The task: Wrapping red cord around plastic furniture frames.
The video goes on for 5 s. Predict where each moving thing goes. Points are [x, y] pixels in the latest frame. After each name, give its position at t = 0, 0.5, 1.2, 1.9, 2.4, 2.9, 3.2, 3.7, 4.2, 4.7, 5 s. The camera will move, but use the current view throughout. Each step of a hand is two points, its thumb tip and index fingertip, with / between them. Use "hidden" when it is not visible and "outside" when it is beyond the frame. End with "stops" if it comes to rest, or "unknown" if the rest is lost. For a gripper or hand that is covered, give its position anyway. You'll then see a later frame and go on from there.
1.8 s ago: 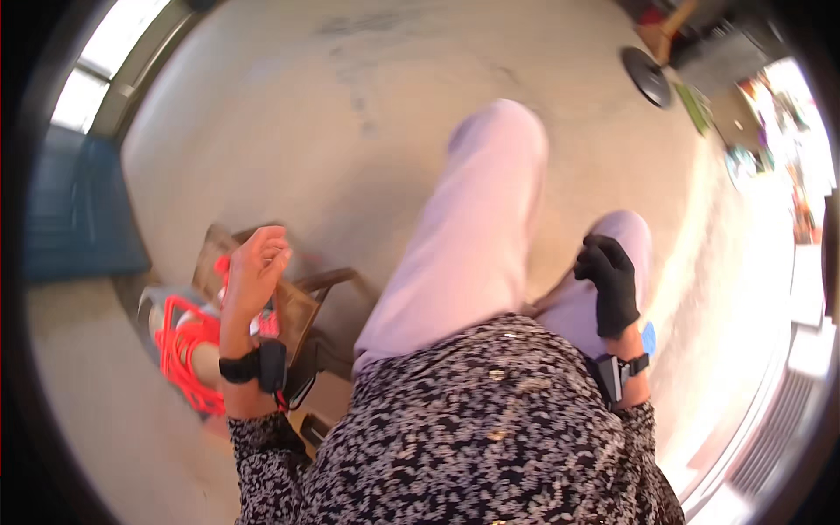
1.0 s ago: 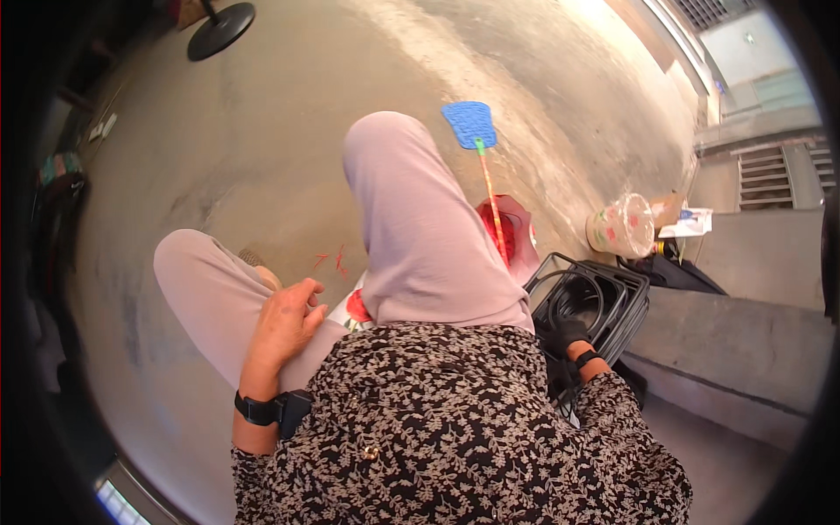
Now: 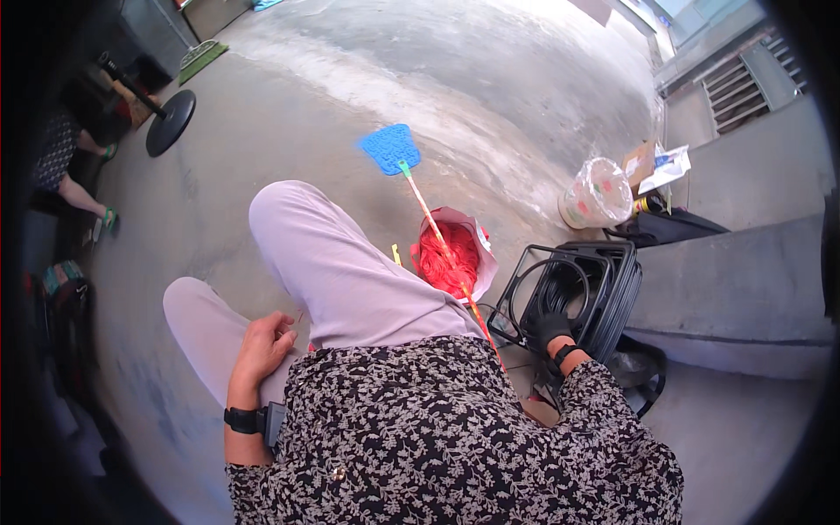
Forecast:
black plastic square frame with ring: [549, 297] [550, 292] [562, 170] [218, 318] [221, 327] [224, 328] [224, 332] [220, 341] [218, 347] [199, 364] [199, 362]
left hand: [292, 335]/[288, 324] [292, 336]/[287, 325] [280, 333]/[276, 321] [267, 371]/[267, 362] [279, 372]/[276, 359] [286, 362]/[280, 357] [284, 358]/[288, 344] [273, 397]/[276, 373] [285, 402]/[282, 406] [256, 370]/[261, 351] [260, 369]/[263, 353]
right hand: [532, 325]/[533, 321] [535, 323]/[537, 316] [518, 219]/[534, 217] [282, 350]/[264, 339] [319, 299]/[307, 278] [319, 319]/[302, 299] [316, 325]/[300, 309] [324, 321]/[304, 302] [303, 313]/[297, 291] [292, 290]/[286, 273] [294, 292]/[287, 277]

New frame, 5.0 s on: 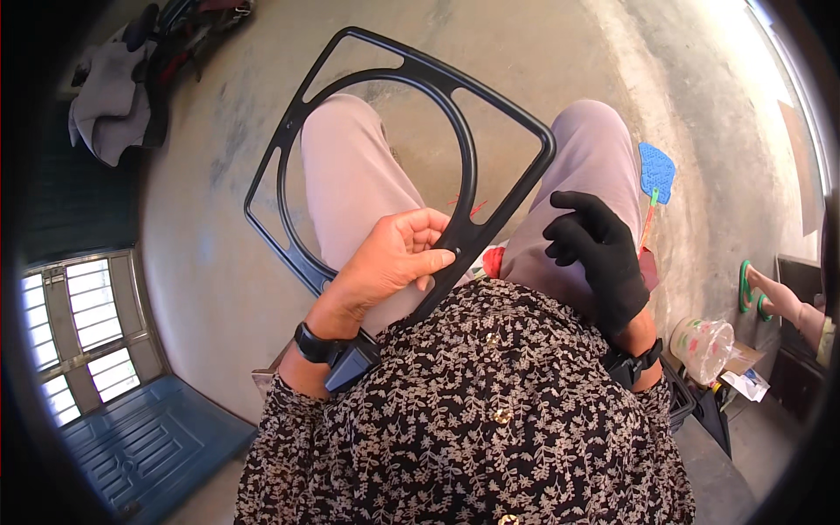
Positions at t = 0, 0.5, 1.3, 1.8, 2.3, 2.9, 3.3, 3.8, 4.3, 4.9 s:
black plastic square frame with ring: [381, 180] [331, 200] [283, 245] [278, 259] [279, 257] [279, 261] [282, 258] [294, 213] [295, 206] [316, 200]
left hand: [455, 253]/[464, 237] [379, 221]/[387, 219] [291, 232]/[304, 249] [283, 245]/[297, 257] [280, 250]/[297, 253] [280, 249]/[293, 253] [285, 244]/[299, 243] [296, 194]/[307, 196] [315, 174]/[320, 181] [374, 192]/[380, 190]
right hand: [565, 226]/[557, 201] [574, 248]/[562, 226] [586, 245]/[569, 224] [680, 207]/[662, 189] [653, 232]/[654, 217] [650, 274]/[649, 279] [630, 285]/[631, 289] [615, 293]/[611, 295] [626, 283]/[627, 282] [592, 289]/[603, 288]

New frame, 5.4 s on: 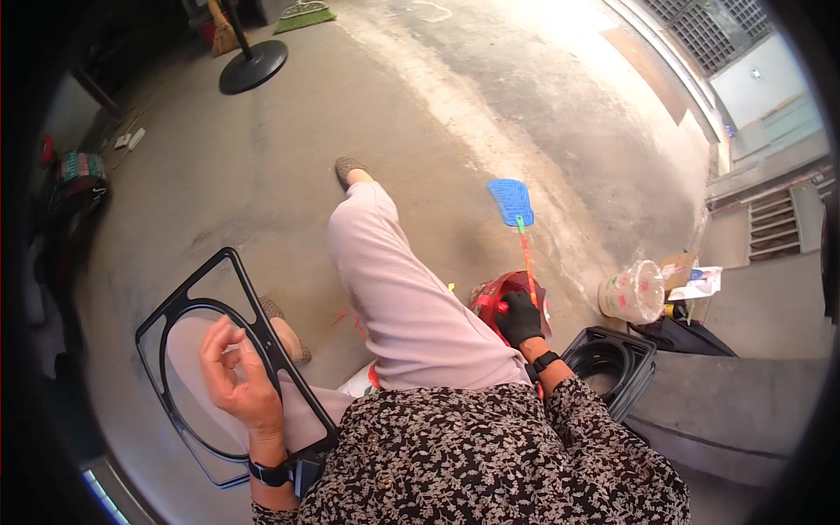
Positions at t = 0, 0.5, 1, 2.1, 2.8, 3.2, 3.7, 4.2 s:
black plastic square frame with ring: [226, 375] [240, 350] stops
red cord bundle: [503, 307] [434, 291] [331, 313] [467, 249] [572, 281] [521, 288] [574, 286] hidden
left hand: [239, 347]/[222, 327] [329, 347]/[301, 309] [336, 346]/[337, 333] [348, 345]/[359, 348] [325, 334]/[336, 325] [323, 329]/[332, 317] [304, 326]/[313, 314] [293, 320]/[303, 308]
right hand: [499, 313]/[505, 300] [433, 308]/[432, 253] [316, 351]/[309, 296] [480, 198]/[445, 197] [579, 254]/[572, 256] [549, 258]/[524, 249] [563, 291]/[573, 281] [537, 313]/[545, 305]

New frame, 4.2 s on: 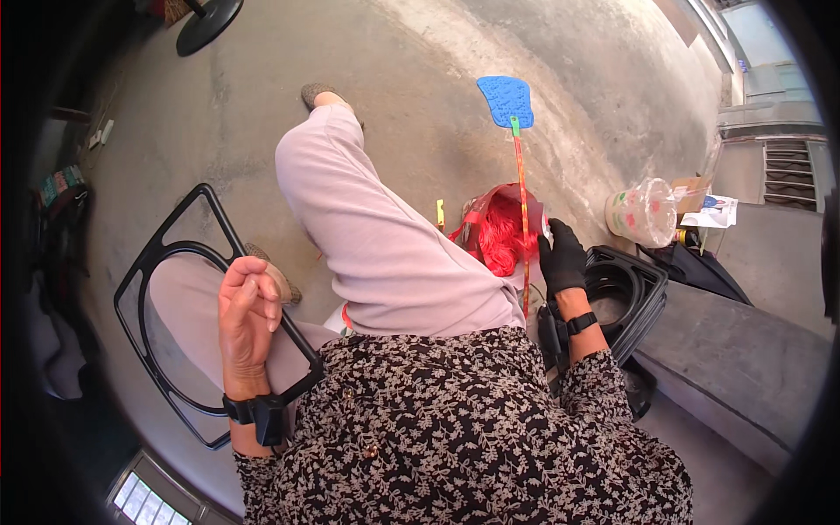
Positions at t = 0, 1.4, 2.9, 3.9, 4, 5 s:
red cord bundle: hidden [396, 222] [337, 275] hidden hidden hidden
left hand: [251, 277]/[261, 261] [290, 289]/[284, 237] [311, 318]/[315, 268] [220, 283]/[242, 250] stops
right hand: [539, 235]/[548, 225] [411, 219]/[394, 192] [338, 273]/[333, 242] [496, 232]/[499, 232] [493, 261]/[498, 259] [511, 251]/[522, 237]

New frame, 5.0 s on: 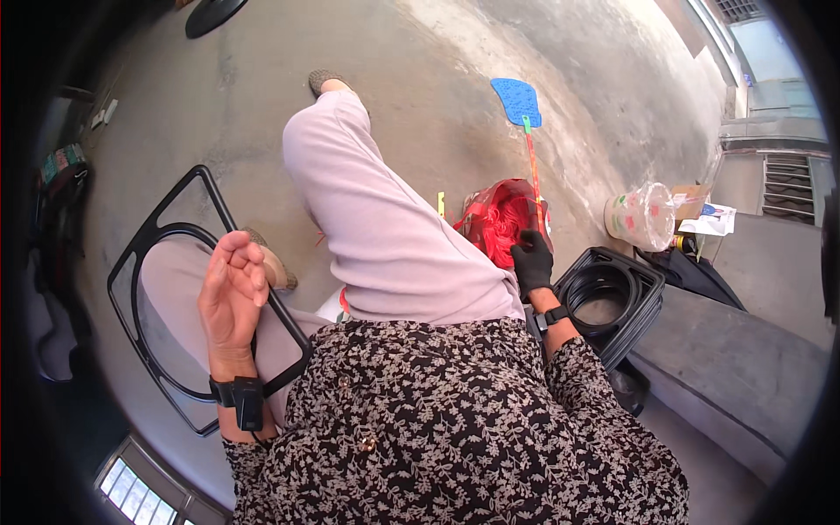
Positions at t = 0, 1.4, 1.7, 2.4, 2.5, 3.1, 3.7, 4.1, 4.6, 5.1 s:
red cord bundle: hidden [522, 234] [519, 226] [532, 194] [464, 192] [469, 146] [343, 214] [322, 221] [331, 217] [317, 244]
left hand: [217, 263]/[243, 232] [216, 267]/[243, 233] [217, 266]/[244, 233] [239, 261]/[265, 231] [254, 268]/[274, 220] [273, 266]/[304, 281] [295, 266]/[323, 295] [221, 250]/[227, 240] [231, 238]/[242, 231] [266, 259]/[268, 234]
right hand: [509, 245]/[520, 231] [540, 212]/[531, 204] [517, 228]/[515, 215] [562, 147]/[501, 128] [485, 128]/[413, 125] [460, 96]/[446, 97] [313, 231]/[301, 211] [296, 223]/[305, 228] [301, 194]/[305, 198] [287, 239]/[288, 223]

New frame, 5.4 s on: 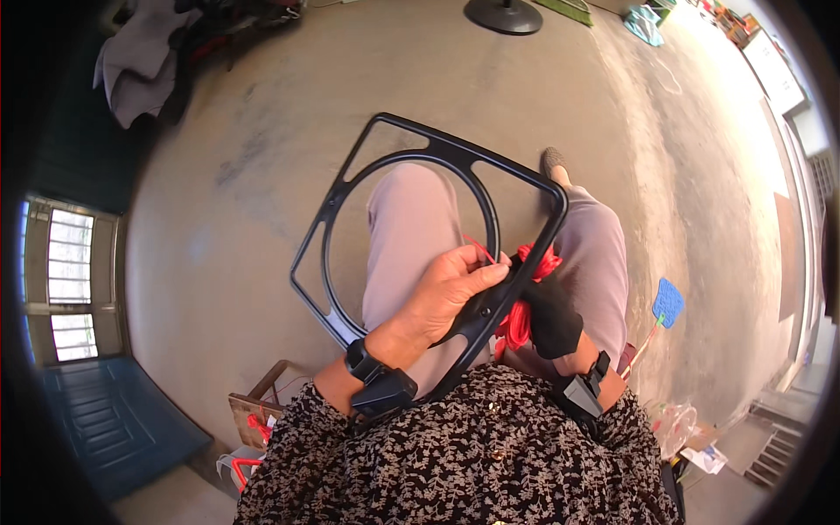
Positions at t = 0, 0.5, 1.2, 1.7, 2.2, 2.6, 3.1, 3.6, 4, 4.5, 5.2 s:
black plastic square frame with ring: [413, 247] [408, 249] [346, 298] [296, 301] [409, 287] [409, 280] [390, 286] [384, 270] [392, 275] stops
red cord bundle: [525, 291] [519, 303] [599, 278] [694, 289] [486, 255] [544, 318] [557, 266] [706, 318] [520, 307] [517, 313] [576, 337]
left hand: [501, 268]/[507, 266] [500, 266]/[507, 272] [377, 271]/[389, 272] [309, 270]/[320, 263] [526, 338]/[509, 349] [513, 340]/[508, 349] [507, 326]/[499, 330] [475, 308]/[473, 305] [476, 322]/[472, 316] [474, 320]/[457, 290] [472, 328]/[475, 334]
right hand: [512, 272]/[508, 266] [514, 277]/[506, 271] [631, 234]/[610, 226] [713, 265]/[701, 256] [530, 334]/[529, 309] [519, 310]/[503, 284] [561, 232]/[545, 229] [731, 297]/[722, 295] [503, 298]/[488, 282] [503, 307]/[494, 304] [615, 293]/[599, 301]

